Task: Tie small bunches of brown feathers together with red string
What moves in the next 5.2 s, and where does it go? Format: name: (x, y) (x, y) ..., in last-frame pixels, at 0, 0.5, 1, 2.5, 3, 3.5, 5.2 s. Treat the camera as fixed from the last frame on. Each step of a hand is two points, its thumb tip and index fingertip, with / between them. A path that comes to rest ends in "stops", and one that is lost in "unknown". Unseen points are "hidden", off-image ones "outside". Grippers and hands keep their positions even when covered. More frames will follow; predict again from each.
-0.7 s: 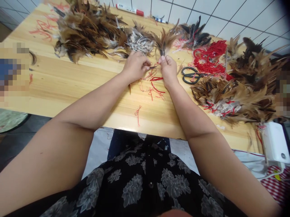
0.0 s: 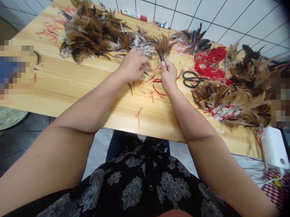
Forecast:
small bunch of brown feathers: (163, 48) (162, 49) (154, 54) (173, 49) (170, 49) (166, 48) (160, 51)
left hand: (145, 73)/(147, 69) (148, 71)/(145, 67) (149, 69)/(146, 66) (151, 71)/(149, 67) (153, 69)/(154, 70) (157, 56)/(150, 54) (167, 64)/(157, 62)
right hand: (160, 58)/(156, 69) (158, 58)/(155, 70) (148, 62)/(149, 73) (165, 49)/(164, 65) unknown

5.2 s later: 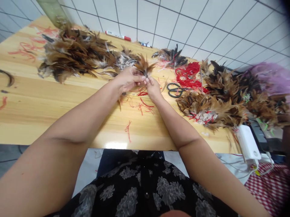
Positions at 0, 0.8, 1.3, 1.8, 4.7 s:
small bunch of brown feathers: (145, 68) (138, 69) (137, 69) (165, 47) hidden
left hand: (151, 79)/(142, 76) (152, 81)/(141, 79) (148, 83)/(140, 77) (149, 84)/(147, 83) (172, 49)/(157, 46)
right hand: (141, 76)/(144, 84) (136, 79)/(135, 85) (132, 77)/(137, 84) (158, 50)/(160, 66) unknown

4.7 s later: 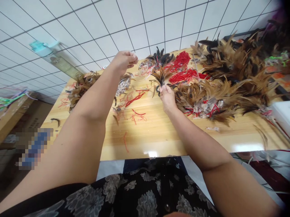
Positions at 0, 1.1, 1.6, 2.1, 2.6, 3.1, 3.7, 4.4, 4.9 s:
small bunch of brown feathers: hidden (149, 83) (153, 83) (160, 80) (148, 86) (158, 77) (144, 104) (154, 84) (142, 105)
pale pink string: (135, 61) (149, 95) (154, 95) (153, 90) (154, 95) (154, 91) (149, 97) (158, 93) (147, 98)
left hand: (145, 56)/(134, 60) (148, 97)/(146, 93) (154, 100)/(152, 96) (142, 97)/(140, 99) (148, 96)/(149, 94) (149, 99)/(147, 101) (143, 91)/(146, 93) (154, 100)/(156, 103) (145, 94)/(144, 96)

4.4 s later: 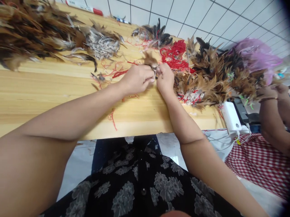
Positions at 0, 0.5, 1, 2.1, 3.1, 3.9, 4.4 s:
small bunch of brown feathers: (151, 61) (134, 81) (153, 58) (150, 60) (149, 60) stops
pale pink string: (155, 74) (144, 74) (153, 72) (148, 73) (145, 78) (146, 77) (150, 68)
left hand: (150, 79)/(150, 84) (144, 68)/(141, 71) (151, 78)/(148, 80) (150, 74)/(150, 73) (145, 76)/(148, 72) (144, 75)/(147, 73) (144, 73)/(143, 71)
right hand: (156, 68)/(153, 74) (138, 77)/(144, 85) (152, 65)/(155, 73) (143, 72)/(150, 75) (142, 66)/(149, 76) (142, 67)/(150, 75) (142, 71)/(149, 75)

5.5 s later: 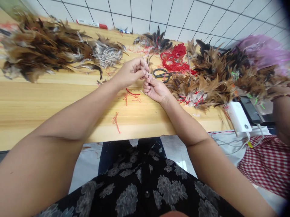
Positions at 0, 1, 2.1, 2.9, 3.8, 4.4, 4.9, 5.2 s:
small bunch of brown feathers: (148, 63) (147, 65) (148, 66) (146, 72) (145, 78) (147, 75) stops
pale pink string: (147, 69) (150, 76) (148, 73) (146, 72) (146, 77) (147, 77) (144, 76) (144, 76)
left hand: (151, 72)/(146, 71) (152, 75)/(150, 76) (149, 69)/(144, 70) (149, 70)/(144, 69) (151, 77)/(142, 75) (150, 74)/(140, 73) (141, 67)/(134, 68) (141, 67)/(134, 68)
right hand: (144, 75)/(147, 77) (144, 78)/(150, 79) (143, 75)/(148, 80) (141, 70)/(145, 80) (145, 77)/(148, 79) (147, 76)/(150, 80) (151, 85)/(149, 88) (152, 85)/(149, 88)

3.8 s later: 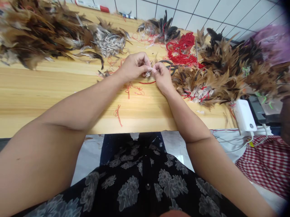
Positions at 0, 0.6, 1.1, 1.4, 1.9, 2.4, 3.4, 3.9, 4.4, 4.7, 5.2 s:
small bunch of brown feathers: (149, 70) (151, 67) (150, 67) (150, 67) (151, 65) (149, 68) (152, 62) (155, 68) (156, 67) (153, 67) (147, 54)
pale pink string: (150, 69) (151, 70) (148, 67) (148, 68) (151, 71) (146, 70) (150, 71) (154, 72) (157, 73) (155, 71) (155, 65)
left hand: (156, 69)/(146, 66) (154, 65)/(144, 64) (145, 58)/(138, 58) (145, 58)/(138, 58) (152, 60)/(142, 63) (149, 56)/(143, 59) (154, 58)/(143, 59) (158, 67)/(148, 69) (162, 71)/(152, 73) (160, 68)/(152, 68) (154, 65)/(148, 63)
right hand: (149, 69)/(153, 71) (151, 68)/(154, 72) (155, 78)/(152, 82) (156, 78)/(152, 81) (152, 66)/(156, 72) (148, 66)/(156, 72) (151, 69)/(162, 71) (153, 61)/(163, 68) (154, 59)/(160, 71) (150, 62)/(158, 75) (158, 56)/(161, 67)

